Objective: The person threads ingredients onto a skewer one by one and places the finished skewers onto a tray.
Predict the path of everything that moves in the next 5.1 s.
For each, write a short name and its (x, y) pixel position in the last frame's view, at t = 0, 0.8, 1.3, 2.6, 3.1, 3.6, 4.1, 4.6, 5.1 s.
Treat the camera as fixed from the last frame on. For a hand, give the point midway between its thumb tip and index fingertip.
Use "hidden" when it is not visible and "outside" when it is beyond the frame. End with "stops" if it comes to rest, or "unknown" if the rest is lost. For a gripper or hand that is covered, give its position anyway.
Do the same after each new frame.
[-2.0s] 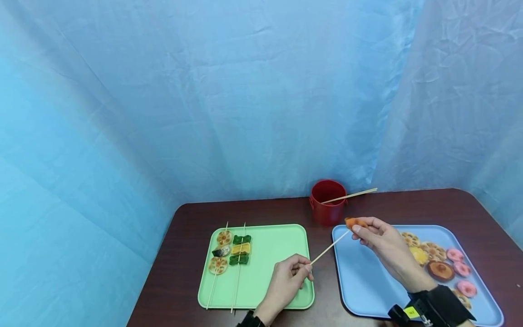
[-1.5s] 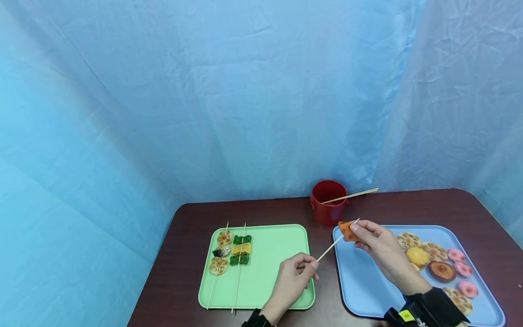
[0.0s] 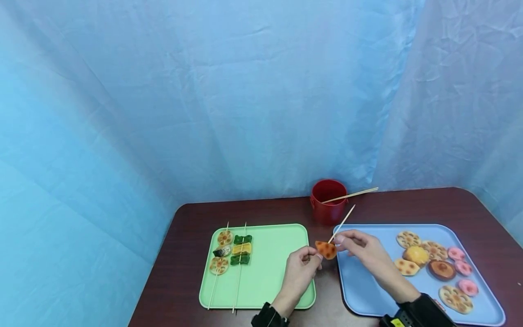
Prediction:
bamboo skewer: (329, 243) (318, 243) (316, 243) (314, 245) (319, 250) (328, 259) stops
orange grilled food piece: (326, 249) (315, 249) (313, 250) (311, 252) (316, 256) (322, 265) (323, 267) stops
pale spotted food piece: (407, 267) (407, 267) (401, 266) (387, 254) (375, 241) (371, 232) (368, 230) (364, 229) (352, 238)
left hand: (323, 256) (313, 256) (311, 257) (309, 258) (312, 262) (317, 270) (319, 271) stops
right hand: (338, 235) (394, 255) (394, 264) (380, 250) (370, 230) (369, 220) (366, 220) (364, 221) (353, 228)

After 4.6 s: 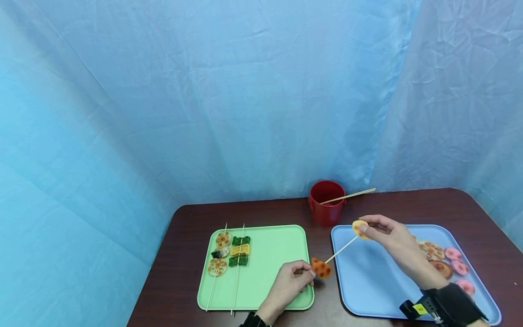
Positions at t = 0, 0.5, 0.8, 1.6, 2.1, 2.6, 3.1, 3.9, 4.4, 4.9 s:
bamboo skewer: (327, 262) (328, 261) (329, 260) (331, 259) (324, 257) (316, 254) stops
orange grilled food piece: (321, 268) (324, 267) (325, 266) (326, 267) (320, 264) (314, 260) stops
pale spotted food piece: (361, 229) (350, 238) (341, 245) (333, 253) (326, 251) (320, 248) stops
round yellow food piece: hidden (413, 257) (413, 257) (413, 257) (413, 257) (413, 257) (413, 257) (413, 259) (407, 260) (390, 243)
left hand: (317, 274) (320, 273) (321, 272) (321, 271) (315, 269) (310, 267) stops
right hand: (362, 222) (351, 229) (344, 237) (339, 243) (375, 234) (403, 242) (414, 247) (410, 251) (400, 252) (384, 238)

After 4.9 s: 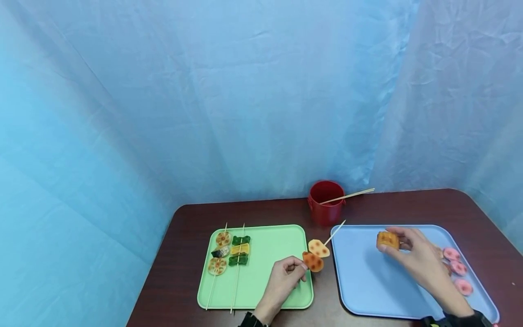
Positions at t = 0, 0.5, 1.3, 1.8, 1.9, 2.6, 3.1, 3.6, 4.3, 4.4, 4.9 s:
bamboo skewer: (315, 254) (319, 256) (324, 260) (324, 260) (324, 260) (326, 256) (326, 255) (325, 255) (320, 255) stops
round yellow food piece: (388, 241) (371, 234) (365, 222) (359, 225) (359, 225) (348, 235) (341, 240) (337, 243) (332, 242) stops
right hand: (382, 237) (372, 229) (371, 216) (363, 218) (362, 217) (352, 227) (345, 234) (340, 237) (373, 228) (381, 228) (403, 231)

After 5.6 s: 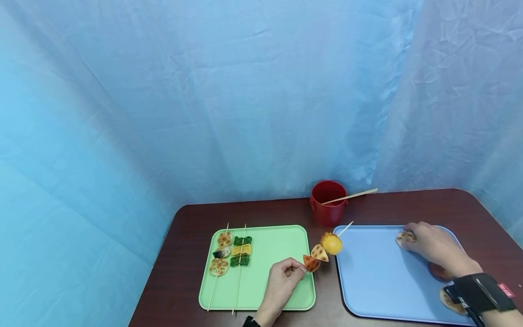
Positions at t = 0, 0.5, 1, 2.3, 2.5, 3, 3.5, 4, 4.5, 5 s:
lotus root slice: (406, 239) (405, 242) (399, 240) (374, 224) (372, 224) (365, 226) (355, 234) (349, 237) (345, 237) (337, 234)
right hand: (403, 238) (399, 239) (394, 236) (377, 216) (375, 216) (370, 219) (361, 226) (355, 229) (350, 234) (345, 228)

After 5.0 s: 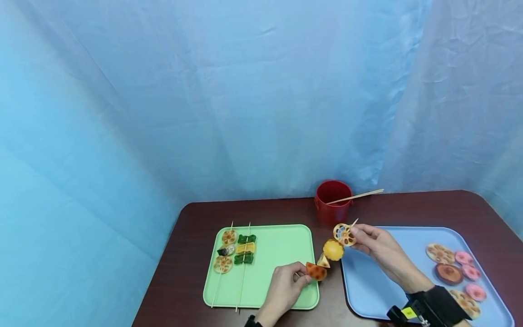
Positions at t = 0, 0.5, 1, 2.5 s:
bamboo skewer: (326, 258) (299, 252) (278, 254) (265, 262)
orange grilled food piece: (316, 272) (297, 263) (276, 264) (270, 269)
pale spotted food piece: (324, 261) (299, 250) (279, 251) (262, 254)
round yellow food piece: (333, 250) (303, 235) (282, 237) (266, 242)
lotus root slice: (344, 234) (307, 217) (284, 221) (263, 230)
left hand: (313, 277) (297, 273) (277, 273) (273, 246)
right hand: (350, 228) (348, 226) (352, 229) (362, 230)

